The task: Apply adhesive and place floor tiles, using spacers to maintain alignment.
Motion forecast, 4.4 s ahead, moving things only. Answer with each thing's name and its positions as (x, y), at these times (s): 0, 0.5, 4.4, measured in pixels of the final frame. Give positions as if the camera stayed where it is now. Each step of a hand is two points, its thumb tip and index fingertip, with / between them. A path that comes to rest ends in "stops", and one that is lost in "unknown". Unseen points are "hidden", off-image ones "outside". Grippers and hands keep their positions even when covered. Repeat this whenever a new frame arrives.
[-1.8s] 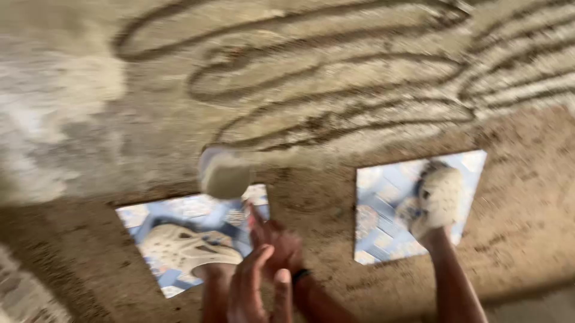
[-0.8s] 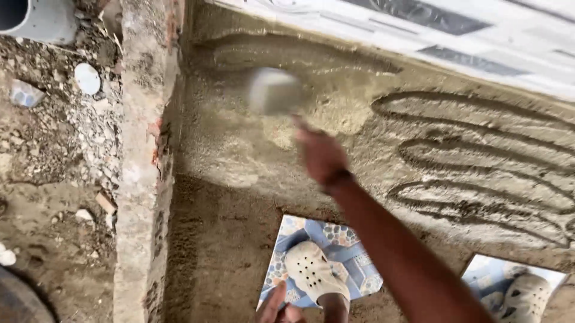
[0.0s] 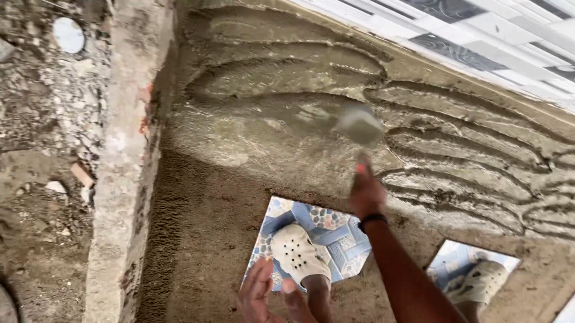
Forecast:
trowel with orange handle: (361, 142) (244, 155) outside
left hand: (282, 283)/(271, 264) (280, 272)/(254, 261) unknown
right hand: (355, 173)/(358, 157) (254, 197)/(253, 163) outside

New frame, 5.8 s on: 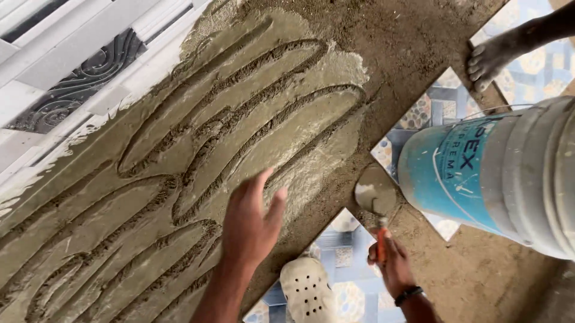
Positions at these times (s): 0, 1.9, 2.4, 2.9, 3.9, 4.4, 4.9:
trowel with orange handle: (379, 214) (367, 212) stops
blue pebble-pattern floor tile: hidden hidden (256, 196) (243, 166) (220, 145) (216, 143) (218, 140)
left hand: (284, 192)/(270, 170) outside (272, 232)/(300, 198) unknown

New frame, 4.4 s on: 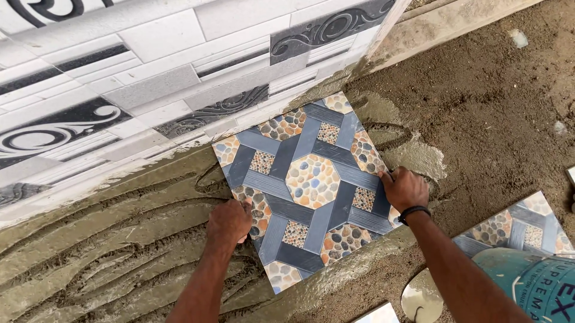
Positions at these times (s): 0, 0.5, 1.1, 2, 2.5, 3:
blue pebble-pattern floor tile: (313, 181) (314, 180) (318, 185) (317, 168) stops
light blue spacer packet: hidden hidden hidden hidden (309, 316) (330, 167)
right hand: (382, 175)/(395, 188) (383, 174)/(393, 185) (383, 178)/(396, 186) (364, 236)/(374, 228) (355, 217)/(361, 219) (433, 205)/(432, 206)

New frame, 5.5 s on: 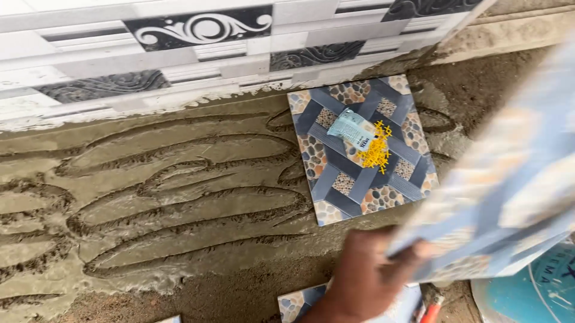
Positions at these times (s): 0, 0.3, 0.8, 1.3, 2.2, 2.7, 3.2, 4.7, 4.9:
blue pebble-pattern floor tile: (521, 184) (355, 184) (283, 159) (280, 143) (270, 147) (273, 149) stops
yellow cross tile spacer: hidden hidden hidden hidden hidden (430, 139) (346, 85) stops
yellow cross tile spacer: hidden hidden hidden hidden hidden (426, 150) hidden (366, 118) (369, 173)
left hand: (427, 250)/(426, 261) (261, 239)/(266, 247) (216, 189)/(218, 200) (213, 169)/(219, 186) (207, 169)/(213, 185) (208, 172)/(213, 190) stops

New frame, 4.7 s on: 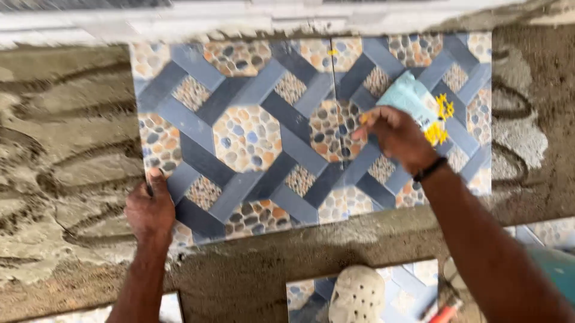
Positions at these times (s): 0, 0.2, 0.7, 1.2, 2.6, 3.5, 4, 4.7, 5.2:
blue pebble-pattern floor tile: (415, 121) (415, 121) (415, 121) (415, 121) (415, 121) (439, 141) (451, 139) (438, 295) (438, 295)
blue pebble-pattern floor tile: (246, 138) (250, 139) (262, 145) (273, 147) (259, 146) (281, 139) (279, 141) (294, 145) (305, 254)
yellow cross tile spacer: (364, 118) (357, 183) (344, 207) hidden (353, 211) stops
left hand: (156, 175)/(159, 190) (155, 174)/(160, 192) (162, 171)/(156, 194) (181, 173)/(154, 204) (197, 173)/(165, 182) (197, 171)/(164, 179) (196, 172)/(165, 175) (209, 168)/(173, 166) (258, 165)/(243, 136)
right hand: (369, 120)/(365, 124) (360, 182)/(361, 186) (343, 205)/(344, 208) (348, 209)/(349, 211) (454, 162)/(473, 159) (465, 150)/(486, 150) (465, 153)/(490, 154) (473, 146)/(499, 143) (417, 140)/(441, 132)

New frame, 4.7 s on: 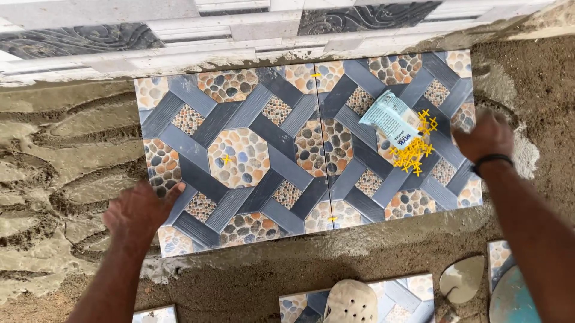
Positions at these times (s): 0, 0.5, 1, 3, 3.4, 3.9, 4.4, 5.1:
blue pebble-pattern floor tile: (238, 158) (237, 272) stops
blue pebble-pattern floor tile: hidden hidden hidden (291, 189) (146, 249) (110, 217) (111, 206) (117, 193)
bunch of yellow tile spacers: (412, 151) (400, 123) (365, 113) hidden outside stops
left hand: (182, 191)/(146, 194) (229, 181)/(210, 154) (237, 165)/(227, 136) (190, 247)/(206, 224) (61, 270)/(79, 271) (9, 234)/(31, 246) (11, 227)/(27, 239) (4, 224)/(23, 235)
right hand: (448, 126)/(473, 119) (390, 130)/(413, 117) (342, 132)/(357, 113) (443, 172)/(449, 147) (257, 267)/(257, 244) (217, 253)/(234, 222) (219, 237)/(237, 205) (259, 180)/(264, 165)

